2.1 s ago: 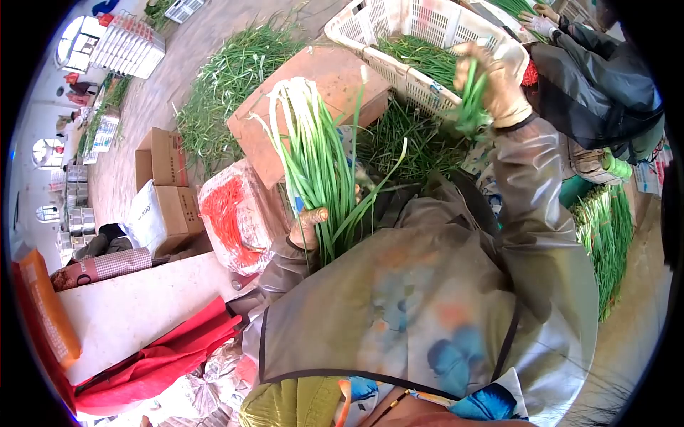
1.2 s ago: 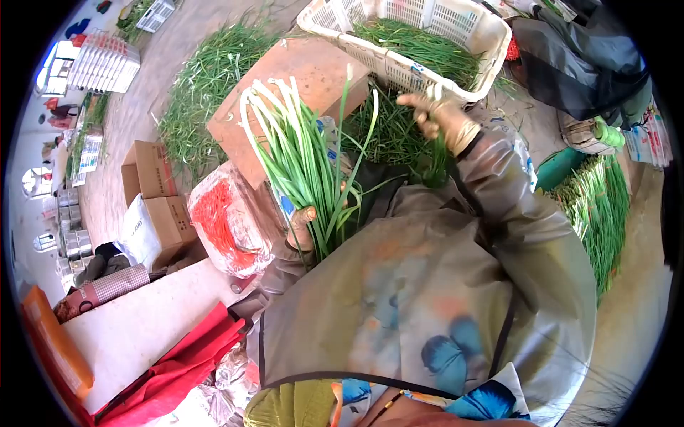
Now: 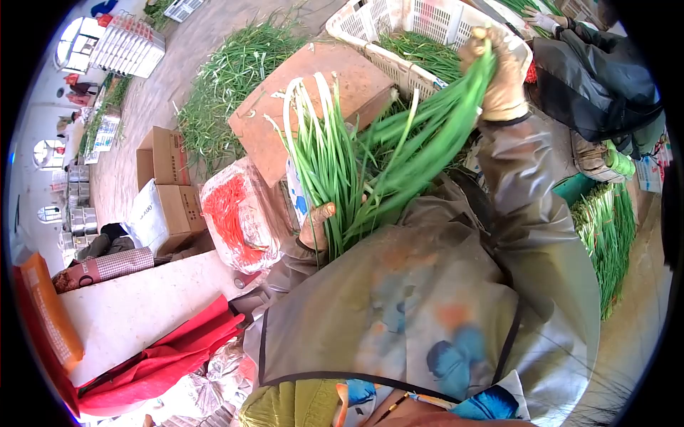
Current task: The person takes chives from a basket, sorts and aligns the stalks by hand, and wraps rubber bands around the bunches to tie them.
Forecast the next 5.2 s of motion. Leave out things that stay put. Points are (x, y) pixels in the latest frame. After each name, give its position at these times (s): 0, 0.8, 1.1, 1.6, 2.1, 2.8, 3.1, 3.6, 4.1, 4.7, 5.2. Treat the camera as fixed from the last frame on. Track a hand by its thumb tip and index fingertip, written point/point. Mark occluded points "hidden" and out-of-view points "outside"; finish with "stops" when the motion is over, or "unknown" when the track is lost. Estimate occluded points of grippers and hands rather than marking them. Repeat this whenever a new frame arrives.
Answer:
bunch of green chives: (326, 165) (339, 167) (328, 167) (335, 170) (339, 169) (318, 166) (315, 166) (305, 177) (286, 180) (322, 148) (343, 142)
bunch of green chives: (444, 123) (427, 148) (473, 122) (393, 148) (396, 147) (407, 139) (419, 105) (395, 147) (432, 131) (393, 155) (396, 159)
left hand: (334, 207)/(347, 182) (343, 207)/(353, 189) (338, 209)/(346, 195) (348, 218)/(357, 189) (347, 217)/(362, 190) (326, 201)/(339, 174) (322, 205)/(338, 175) (311, 211)/(328, 183) (300, 223)/(317, 187) (350, 173)/(346, 157) (366, 169)/(367, 158)
right hand: (475, 33)/(460, 39) (398, 108)/(400, 109) (446, 69)/(445, 62) (360, 121)/(365, 113) (364, 113)/(366, 111) (377, 108)/(368, 100) (393, 75)/(397, 64) (361, 108)/(363, 97) (417, 73)/(413, 72) (357, 111)/(354, 112) (364, 126)/(366, 121)

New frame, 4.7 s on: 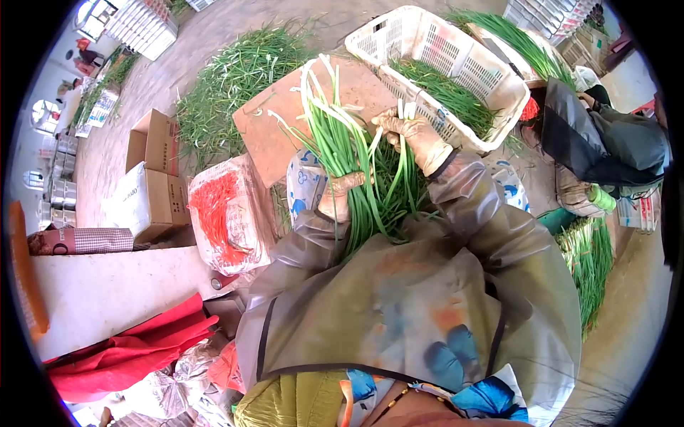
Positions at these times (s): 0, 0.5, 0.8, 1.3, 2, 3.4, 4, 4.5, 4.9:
bunch of green chives: (342, 149) (362, 147) (354, 143) (339, 142) (337, 145) (358, 146) (325, 152) (326, 153) (300, 164)
bunch of green chives: (406, 165) (409, 169) (402, 170) (390, 173) (390, 162) (411, 148) (397, 153) (410, 147) (458, 132)
left hand: (367, 176)/(363, 162) (381, 175)/(381, 166) (381, 170)/(383, 151) (360, 164)/(358, 148) (366, 171)/(356, 154) (362, 204)/(375, 171) (329, 170)/(339, 139) (336, 188)/(344, 158) (303, 205)/(316, 177)
right hand: (380, 120)/(376, 121) (386, 134)/(387, 131) (379, 136)/(380, 132) (369, 139)/(370, 126) (362, 133)/(366, 119) (401, 106)/(392, 92) (387, 115)/(385, 103) (401, 119)/(397, 112) (485, 84)/(486, 82)

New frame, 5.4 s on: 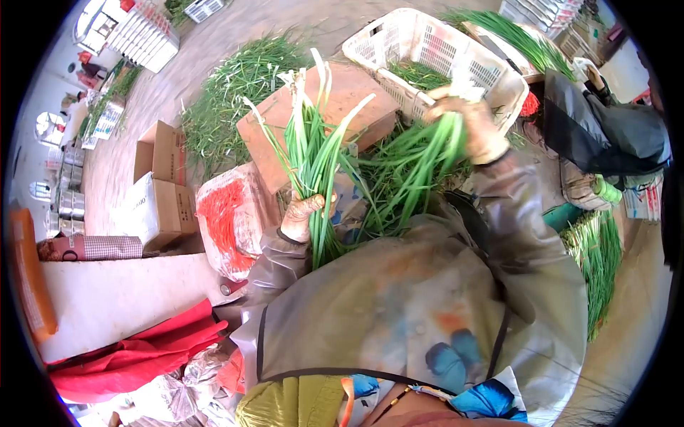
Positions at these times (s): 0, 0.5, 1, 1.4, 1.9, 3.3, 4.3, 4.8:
bunch of green chives: (311, 165) (297, 172) (331, 166) (338, 172) (324, 170) (314, 150) (334, 167) (329, 160)
bunch of green chives: (438, 144) (454, 120) (423, 155) (405, 164) (409, 170) (382, 187) (400, 175) (379, 180)
left hand: (321, 201)/(326, 180) (308, 205)/(313, 174) (330, 195)/(346, 182) (330, 197)/(349, 191) (324, 194)/(339, 185) (336, 170)/(332, 162) (355, 180)/(350, 165) (355, 172)/(348, 154)
right hand: (439, 104)/(429, 100) (481, 66)/(478, 65) (402, 100)/(394, 96) (378, 125)/(376, 120) (381, 137)/(382, 135) (369, 164)/(369, 149) (384, 150)/(380, 142) (361, 158)/(365, 145)

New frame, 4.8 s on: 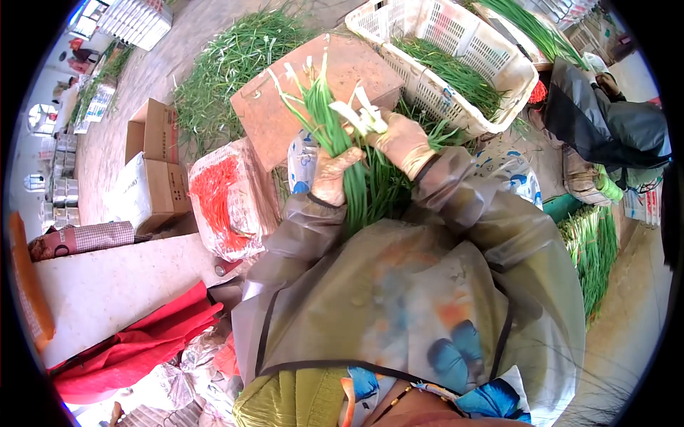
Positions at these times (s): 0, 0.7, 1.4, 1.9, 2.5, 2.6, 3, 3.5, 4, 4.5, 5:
bunch of green chives: (331, 137) (343, 115) (350, 99) (324, 94) (341, 120) (341, 120) (325, 126) (347, 115) (351, 121) (352, 117) (329, 122)
bunch of green chives: (385, 160) (442, 128) (399, 156) (387, 169) (392, 166) (396, 167) (445, 147) (408, 148) (437, 132) (402, 154) (445, 133)
left hand: (360, 151)/(353, 131) (362, 145)/(357, 120) (364, 112)/(372, 106) (335, 104)/(337, 99) (372, 144)/(362, 131) (371, 145)/(362, 133) (355, 150)/(344, 136) (365, 140)/(366, 129) (348, 138)/(370, 139) (370, 135)/(373, 126) (348, 137)/(352, 129)
right hand: (366, 135)/(371, 122) (439, 75)/(429, 69) (383, 110)/(381, 97) (369, 145)/(368, 138) (373, 133)/(375, 129) (375, 137)/(377, 132) (440, 101)/(434, 94) (401, 104)/(397, 95) (430, 77)/(418, 67) (378, 116)/(376, 100) (430, 88)/(430, 76)

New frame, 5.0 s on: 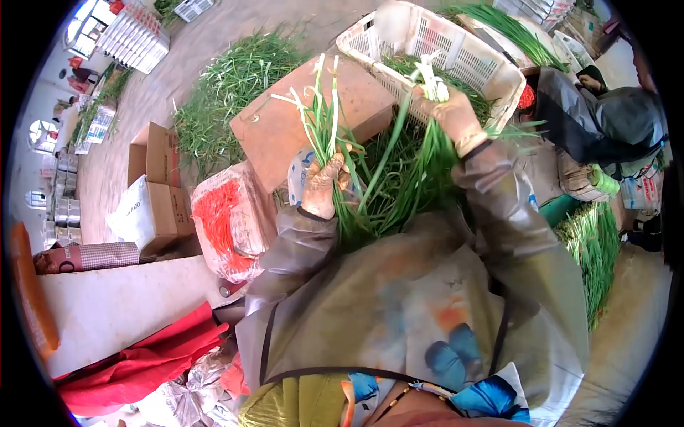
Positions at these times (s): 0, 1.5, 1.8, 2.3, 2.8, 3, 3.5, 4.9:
bunch of green chives: (324, 144) (303, 140) (350, 132) (286, 136) (345, 158) (346, 181) (351, 180) (355, 203)
bunch of green chives: (434, 147) (461, 138) (415, 166) (457, 127) (396, 148) (415, 131) (402, 163) (416, 162)
left hand: (342, 158)/(346, 149) (313, 149)/(314, 135) (366, 149)/(366, 133) (282, 150)/(301, 150) (339, 181)/(350, 186) (339, 197)/(349, 201) (348, 198)/(356, 204) (356, 211)/(367, 222)
right hand: (417, 105)/(417, 94) (455, 93)/(443, 76) (401, 125)/(391, 97) (466, 81)/(464, 78) (376, 101)/(379, 83) (415, 75)/(414, 74) (391, 130)/(392, 106) (421, 116)/(414, 109)

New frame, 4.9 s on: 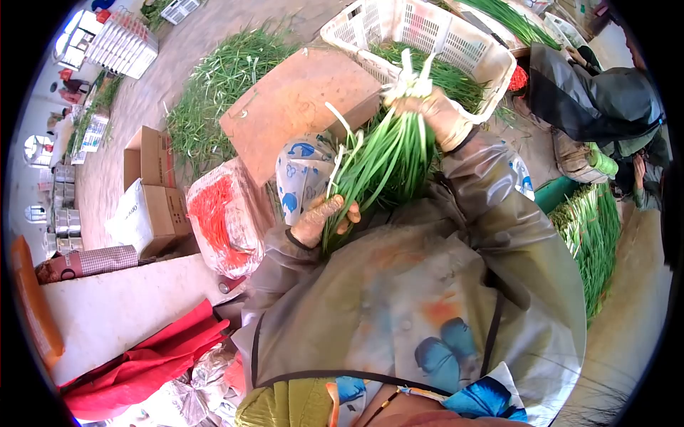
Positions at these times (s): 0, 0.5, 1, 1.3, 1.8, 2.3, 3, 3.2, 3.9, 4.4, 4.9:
bunch of green chives: (340, 190) (280, 198) (331, 200) (328, 207) (314, 173) (345, 147) (336, 201) (319, 192) (369, 180) (390, 180) hidden
bunch of green chives: (400, 144) (453, 106) (385, 151) (380, 160) (441, 121) (417, 157) (415, 161) (437, 150) (470, 132) (444, 164) (534, 79)
left hand: (340, 197)/(353, 208) (283, 209)/(299, 218) (324, 217)/(332, 236) (326, 216)/(337, 233) (315, 171)/(344, 170) (357, 144)/(367, 146) (348, 180)/(353, 210) (325, 177)/(336, 203) (386, 156)/(384, 177) (405, 146)/(403, 169) (350, 140)/(337, 115)
right hand: (401, 98)/(395, 91) (453, 67)/(449, 63) (363, 123)/(351, 120) (369, 135)/(352, 128) (452, 86)/(438, 79) (404, 127)/(391, 108) (400, 154)/(390, 144) (429, 120)/(415, 106) (469, 59)/(457, 51) (419, 127)/(408, 115) (453, 55)/(457, 37)

